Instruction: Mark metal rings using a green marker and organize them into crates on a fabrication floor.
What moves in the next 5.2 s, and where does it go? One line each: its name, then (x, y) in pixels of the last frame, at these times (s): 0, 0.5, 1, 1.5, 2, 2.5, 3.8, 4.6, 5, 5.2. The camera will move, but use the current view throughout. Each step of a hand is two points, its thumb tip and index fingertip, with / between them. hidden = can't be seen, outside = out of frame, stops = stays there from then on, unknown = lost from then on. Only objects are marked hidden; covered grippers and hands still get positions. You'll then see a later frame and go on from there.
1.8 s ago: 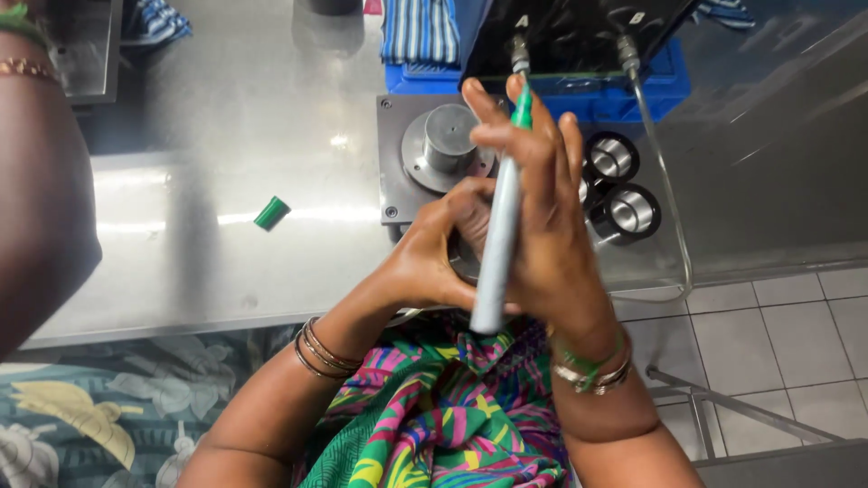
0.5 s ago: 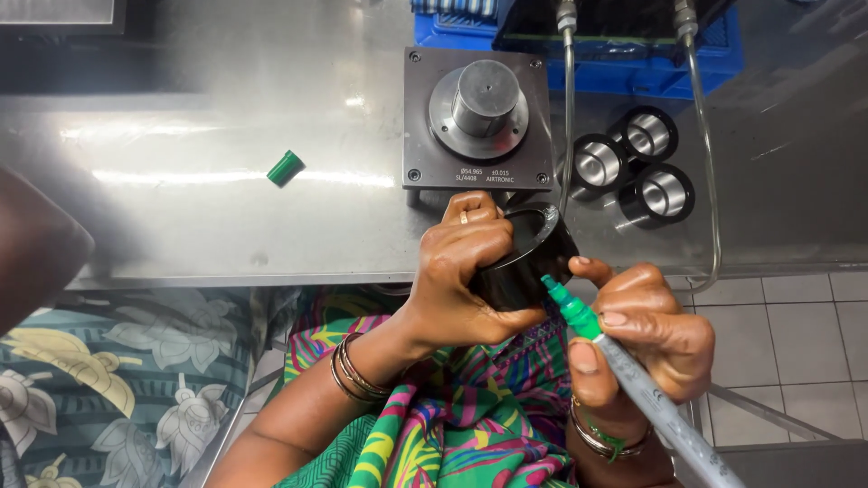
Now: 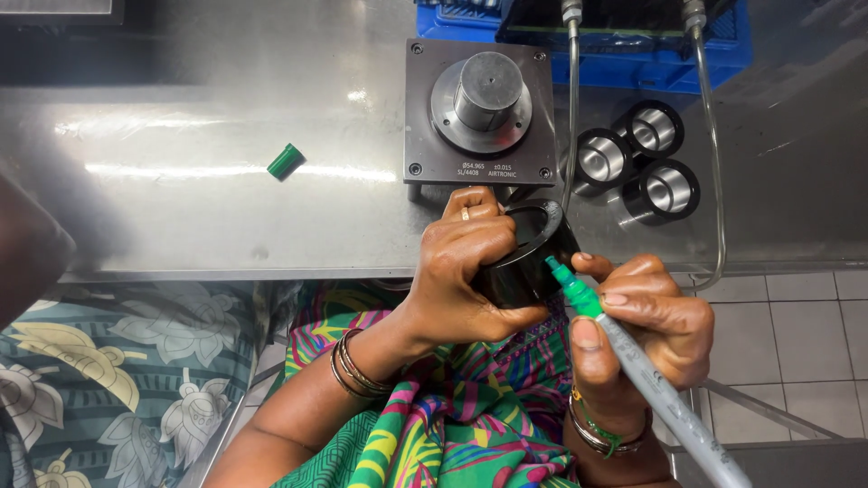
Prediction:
green marker with grey barrel: (643, 373) (643, 376) (642, 384) (654, 378) (653, 382) (697, 363) (677, 386) (687, 374) (660, 286) (658, 295)
black metal ring: (523, 253) (525, 257) (525, 259) (527, 262) (527, 264) (525, 274) (521, 282) (520, 295) (543, 304) (537, 295)
left hand: (534, 297)/(483, 274) (533, 297)/(480, 278) (534, 303)/(481, 281) (532, 305)/(480, 283) (529, 314)/(479, 286) (523, 324)/(476, 288) (517, 338)/(475, 292) (517, 337)/(463, 304) (530, 371)/(500, 304) (540, 345)/(503, 294)
right hand: (581, 325)/(623, 305) (587, 328)/(629, 305) (587, 339)/(627, 320) (599, 331)/(644, 310) (595, 332)/(639, 312) (651, 328)/(671, 306) (614, 339)/(652, 315) (635, 332)/(663, 306) (677, 260)/(648, 234) (643, 268)/(666, 237)

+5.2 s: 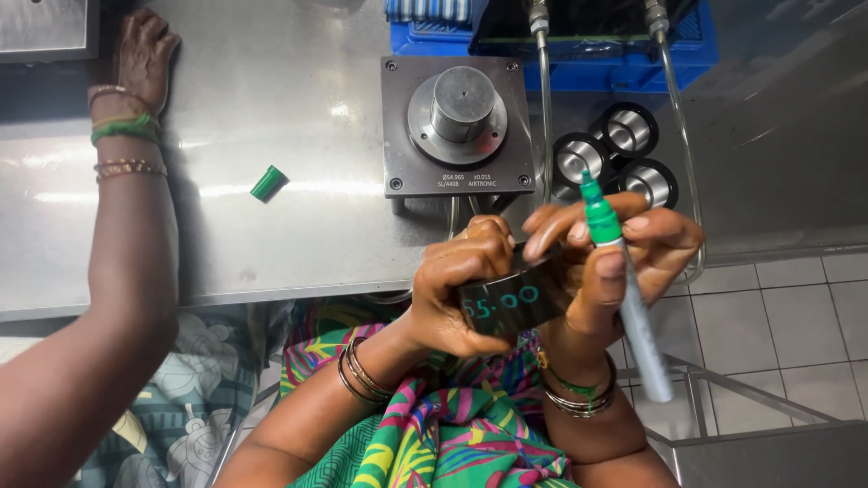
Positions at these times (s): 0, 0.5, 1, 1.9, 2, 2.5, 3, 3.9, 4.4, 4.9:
green marker with grey barrel: (625, 285) (646, 365) (643, 352) (640, 352) (643, 355) (665, 332) (658, 293) (521, 265) (501, 272) (105, 108)
green marker cap: (267, 183) (267, 183) (267, 183) (267, 183) (267, 183) (267, 183) (267, 183) (351, 203) (389, 248) (51, 190)
black metal ring: (510, 291) (497, 270) (494, 271) (491, 275) (491, 275) (469, 272) (312, 195) (272, 199) stops
left hand: (522, 341)/(484, 294) (502, 304)/(461, 285) (505, 312)/(459, 289) (507, 316)/(451, 293) (507, 321)/(450, 293) (467, 300)/(431, 278) (354, 215)/(326, 198) (368, 215)/(363, 181) (418, 264)/(425, 239) (114, 161)/(111, 159)
right hand: (608, 260)/(632, 229) (589, 326)/(618, 304) (596, 318)/(618, 299) (591, 317)/(609, 300) (590, 320)/(607, 305) (639, 308)/(645, 287) (624, 261)/(638, 254) (532, 250)/(495, 227) (475, 252)/(468, 241) (418, 269)/(429, 237)

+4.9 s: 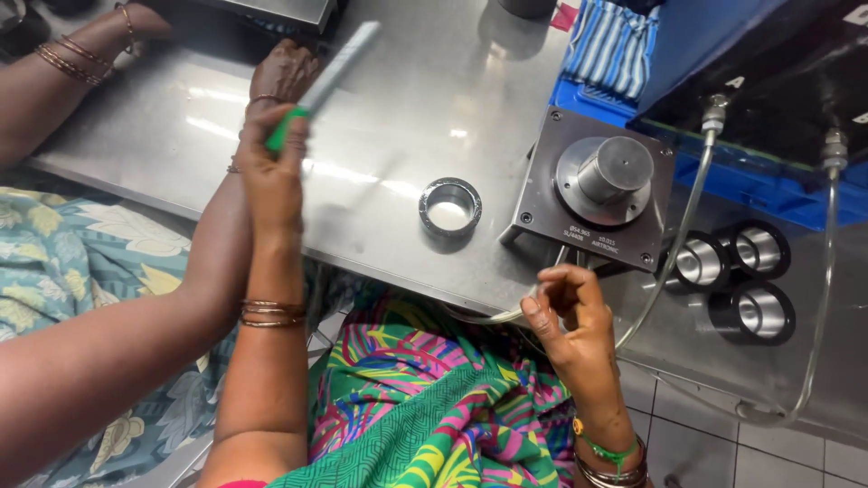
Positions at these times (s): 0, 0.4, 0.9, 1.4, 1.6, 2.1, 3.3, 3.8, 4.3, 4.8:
green marker with grey barrel: (330, 79) (342, 129) (342, 129) hidden hidden hidden hidden hidden hidden hidden
green marker cap: (285, 131) (306, 156) (306, 156) hidden hidden hidden hidden hidden hidden hidden
black metal ring: (449, 209) (449, 209) (455, 196) (602, 42) (631, 15) (635, 41) stops
black metal ring: hidden hidden hidden hidden hidden outside (654, 161) (654, 155) (654, 152) (637, 165)
left hand: (310, 120)/(306, 118) (418, 194)/(388, 132) (459, 235)/(444, 166) (589, 91)/(574, 10) (635, 65)/outside outside (645, 218)/(685, 120) (646, 209)/(675, 114) (650, 205)/(682, 114) (643, 151)/(651, 73)
right hand: (523, 301)/(543, 276) (534, 301)/(551, 284) (710, 315)/(732, 311) (681, 319)/(698, 320) (684, 317)/(694, 323) (691, 317)/(696, 324) (685, 312)/(688, 321) (688, 314)/(689, 323) (687, 314)/(689, 323) (706, 301)/(712, 307)

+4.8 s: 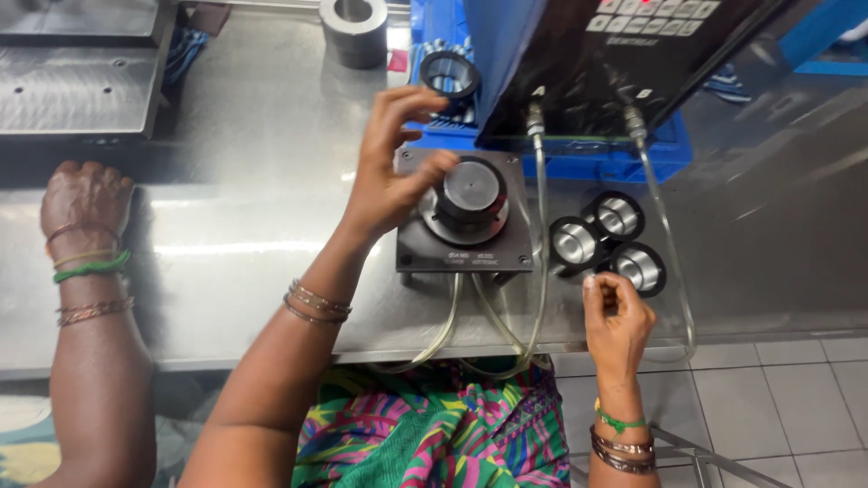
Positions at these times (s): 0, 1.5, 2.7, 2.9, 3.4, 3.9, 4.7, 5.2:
black metal ring: (471, 191) (472, 190) (792, 273) (705, 242) (667, 234) stops
left hand: (469, 180)/(454, 112) (477, 239)/(482, 162) (561, 308)/(553, 238) (506, 266)/(492, 225) (469, 237)/(458, 212) (468, 234)/(456, 211) (468, 241)/(457, 217) (381, 286)/(369, 262)
right hand: (585, 276)/(591, 279) (553, 231)/(559, 231) (770, 264)/(754, 269) (691, 241)/(712, 245) (607, 249)/(623, 223) (610, 246)/(613, 229) (624, 260)/(636, 219) (682, 335)/(695, 328)

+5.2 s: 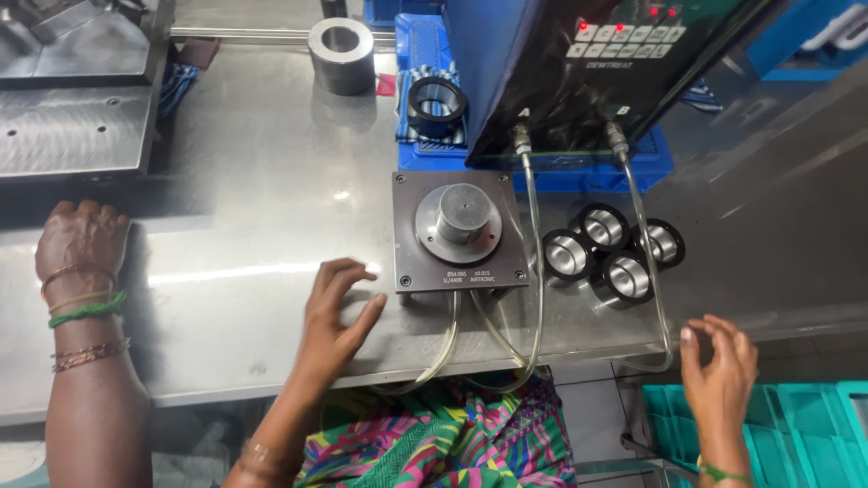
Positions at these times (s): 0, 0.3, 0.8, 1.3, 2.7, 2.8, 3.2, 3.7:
left hand: (385, 297)/(373, 275) (376, 304)/(366, 291) (482, 289)/(471, 272) (485, 294)/(482, 275) (483, 305)/(490, 283) (482, 308)/(490, 288) (489, 346)/(497, 331) (494, 374)/(497, 352)
right hand: (684, 328)/(695, 320) (690, 425)/(696, 420) outside outside outside stops

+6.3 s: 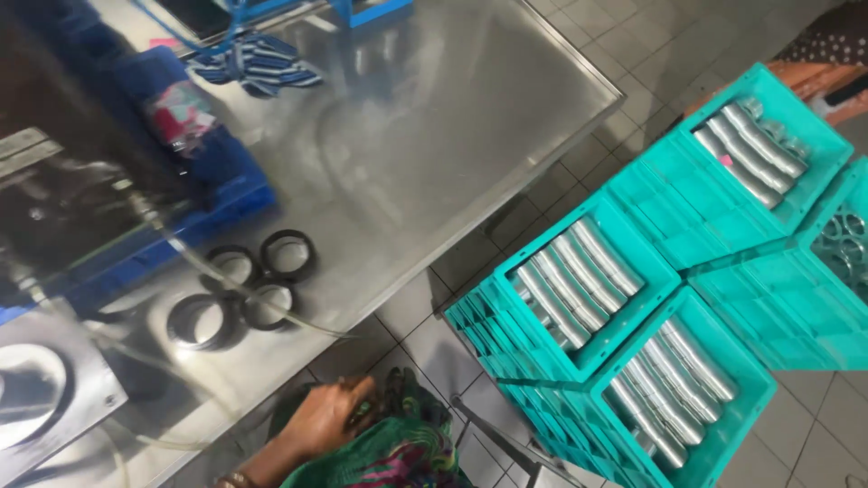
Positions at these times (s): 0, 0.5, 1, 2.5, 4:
teal crate of metal rings: (575, 285) (575, 285) (575, 285) (561, 281) (530, 355)
left hand: (369, 411)/(365, 390) (451, 349)/(453, 336) (445, 367)/(477, 372) (499, 329)/(495, 342) (481, 430)/(473, 438)

